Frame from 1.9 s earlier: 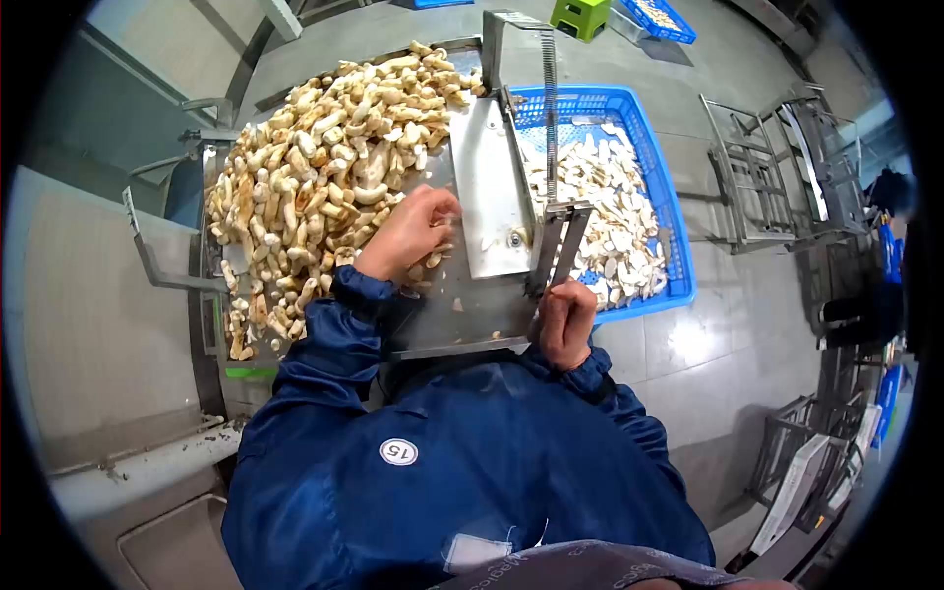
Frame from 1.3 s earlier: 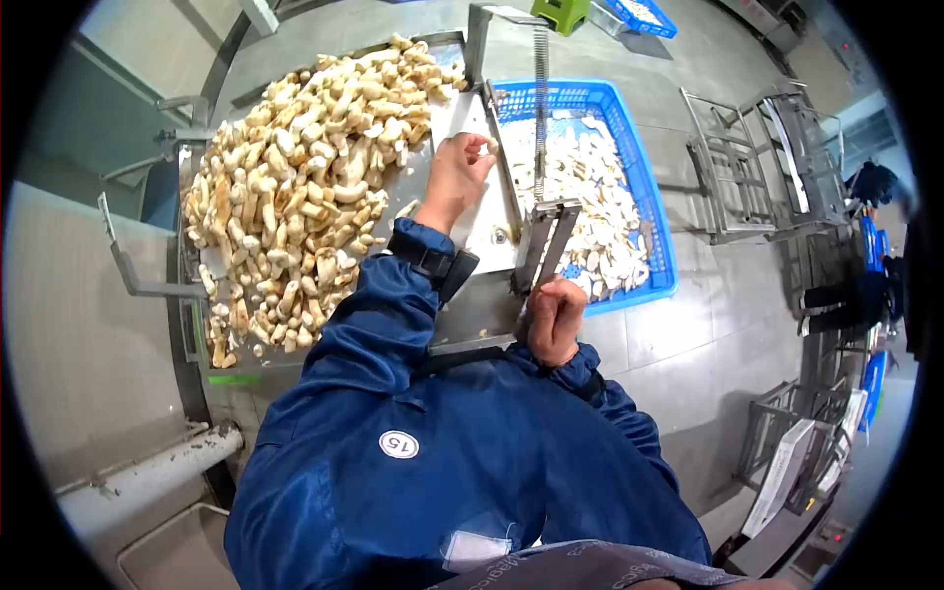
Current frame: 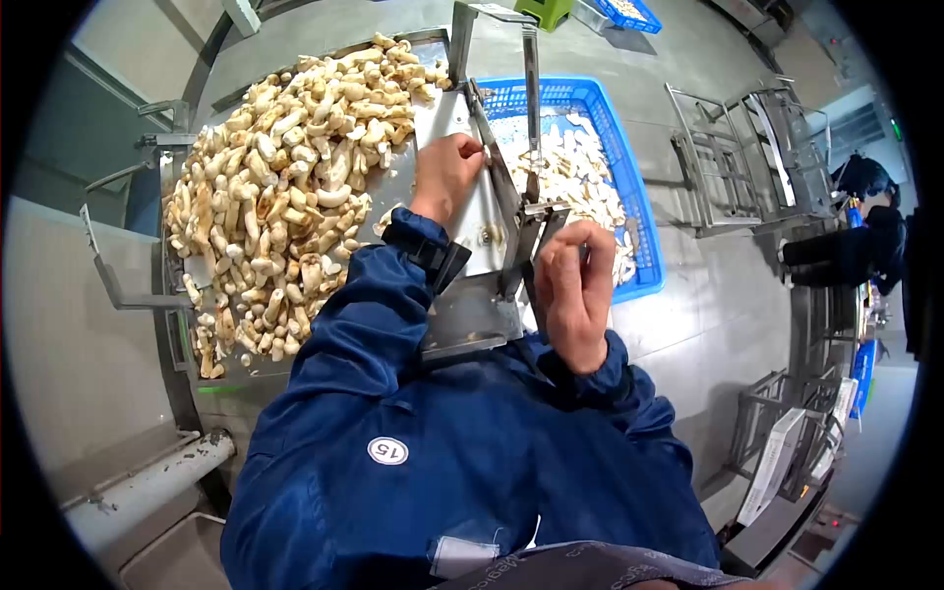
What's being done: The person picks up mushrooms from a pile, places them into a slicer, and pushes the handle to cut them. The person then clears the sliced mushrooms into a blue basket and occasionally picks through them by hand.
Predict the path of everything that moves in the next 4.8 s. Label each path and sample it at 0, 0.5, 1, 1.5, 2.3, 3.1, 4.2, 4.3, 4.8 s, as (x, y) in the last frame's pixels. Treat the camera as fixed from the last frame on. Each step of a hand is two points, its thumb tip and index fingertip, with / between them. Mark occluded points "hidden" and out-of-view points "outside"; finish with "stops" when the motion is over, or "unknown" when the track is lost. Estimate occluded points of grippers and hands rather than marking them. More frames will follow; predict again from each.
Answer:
metal slicer blade lever: (515, 211) (508, 247) (510, 246) (509, 241) (507, 211) (500, 238) (506, 246) (506, 243) (500, 237)
pale mushroom: (484, 153) (467, 110) hidden hidden hidden hidden hidden hidden hidden
pale mushroom: hidden hidden (374, 263) (478, 155) (485, 159) (489, 154) hidden hidden hidden
left hand: (483, 153)/(478, 151) (471, 120)/(473, 105) (377, 268)/(370, 251) (484, 161)/(477, 145) (484, 161)/(478, 160) (488, 148)/(487, 144) (478, 152)/(466, 147) (482, 155)/(477, 158) (481, 160)/(476, 160)
right hand: (555, 253)/(559, 238) (529, 297)/(536, 288) (526, 299)/(532, 289) (527, 297)/(535, 287) (553, 265)/(557, 248) (535, 297)/(538, 290) stops

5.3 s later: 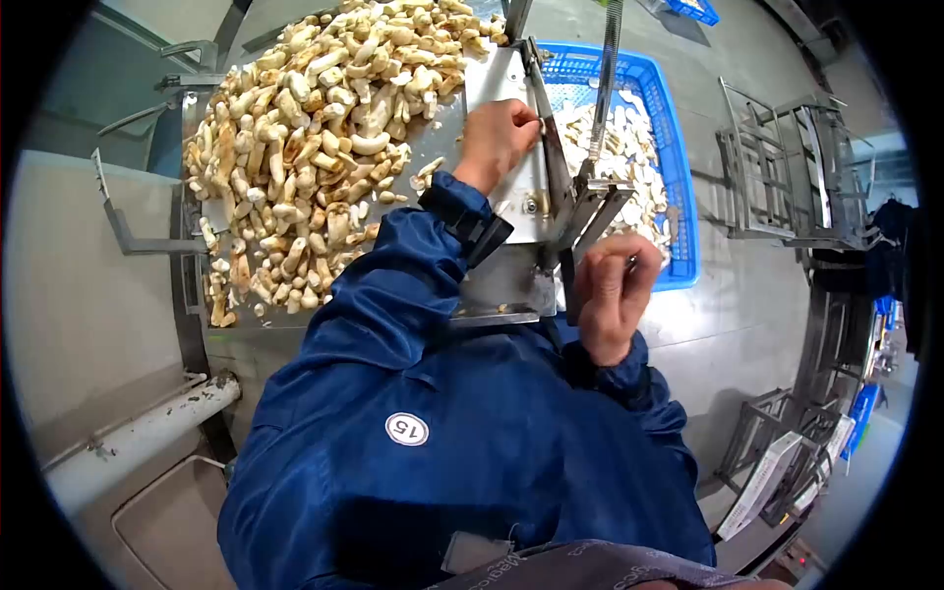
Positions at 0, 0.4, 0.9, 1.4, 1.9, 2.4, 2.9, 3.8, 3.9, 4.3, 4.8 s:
metal slicer blade lever: (562, 195) (553, 209) (556, 208) (566, 217) (560, 218) (558, 218) (559, 205) (563, 178) (557, 193) (551, 210) (559, 213)
pale mushroom: hidden hidden hidden hidden (338, 163) (453, 134) (533, 126) (541, 127) (540, 126) (551, 102) hidden
left hand: (537, 125)/(533, 126) (544, 110)/(543, 116) (321, 150)/(319, 138) (369, 175)/(360, 156) (329, 195)/(334, 179) (452, 145)/(443, 128) (533, 118)/(527, 119) (535, 123)/(530, 118) (536, 123)/(532, 122) (543, 103)/(546, 99) (328, 183)/(320, 165)
right hand: (602, 258)/(606, 245) (580, 278)/(585, 271) (576, 278)/(582, 271) (569, 277)/(575, 270) (571, 278)/(582, 268) (572, 279)/(581, 267) (581, 273)/(590, 260) (616, 239)/(620, 227) (590, 264)/(600, 256) (579, 274)/(586, 270) (571, 279)/(581, 269)

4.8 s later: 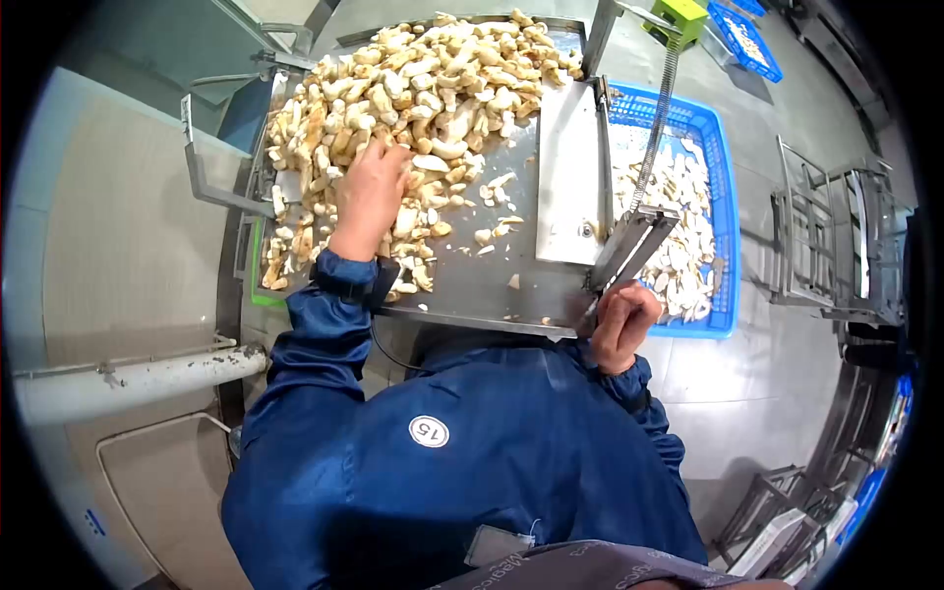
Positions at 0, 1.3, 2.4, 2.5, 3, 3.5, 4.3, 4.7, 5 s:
metal slicer blade lever: (611, 236) (609, 212) (607, 228) (602, 230) (605, 236) (613, 239) (607, 237) (608, 234) (614, 197)
pale mushroom: (389, 143) (600, 154) (605, 164) (606, 157) hidden hidden hidden hidden hidden
pale mushroom: hidden hidden hidden hidden hidden hidden (536, 131) (598, 156) (603, 161)
left hand: (407, 175)/(402, 158) (602, 158)/(597, 152) (598, 155)/(602, 155) (603, 155)/(606, 160) (506, 142)/(506, 129) (448, 136)/(445, 119) (554, 137)/(536, 139) (597, 145)/(592, 148) (600, 149)/(594, 145)
right hand: (613, 299)/(623, 289) (637, 283)/(638, 278) (632, 299)/(631, 289) (626, 302)/(624, 297) (624, 304)/(624, 295) (618, 302)/(622, 292) (623, 303)/(625, 292) (621, 302)/(623, 291) (662, 258)/(660, 253)

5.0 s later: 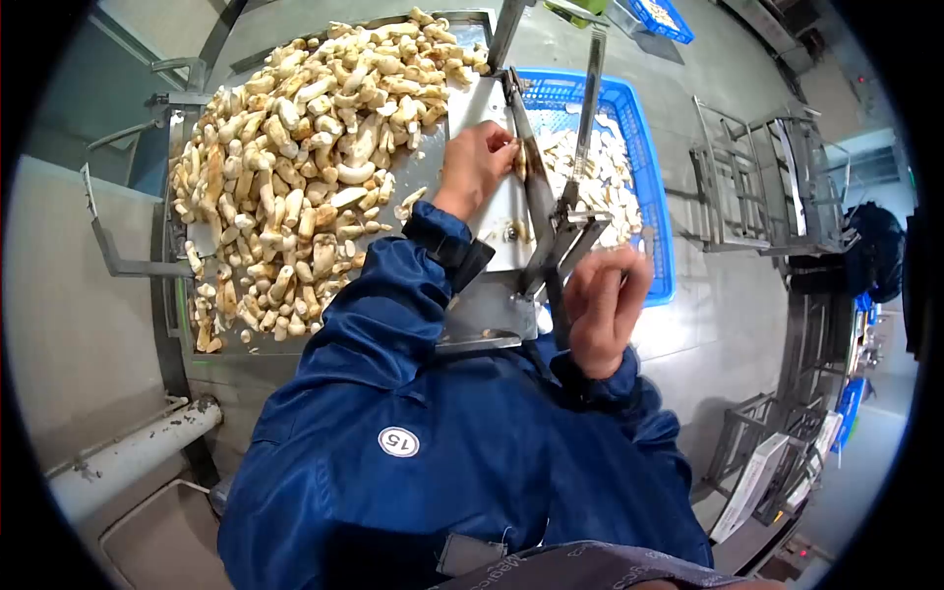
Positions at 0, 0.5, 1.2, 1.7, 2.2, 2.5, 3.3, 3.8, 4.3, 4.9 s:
metal slicer blade lever: (541, 209) (532, 228) (573, 207) (552, 242) (576, 206) (577, 206) (537, 237) stops
pale mushroom: hidden hidden hidden hidden (360, 184) (489, 147) (517, 165) (520, 125) hidden hidden
pale mushroom: hidden hidden hidden hidden hidden hidden hidden hidden (303, 67) (516, 161)
left hand: (515, 146)/(508, 142) (515, 147)/(507, 144) (523, 138)/(517, 137) (347, 166)/(341, 156) (368, 185)/(363, 183) (499, 155)/(487, 146) (516, 148)/(515, 154) (523, 138)/(514, 125) (309, 93)/(311, 91) (517, 157)/(506, 158)
right hand: (600, 266)/(598, 260) (564, 309)/(564, 299) (548, 308)/(560, 298) (551, 305)/(557, 297) (546, 305)/(552, 293) (544, 305)/(551, 294) (559, 304)/(564, 301) stops

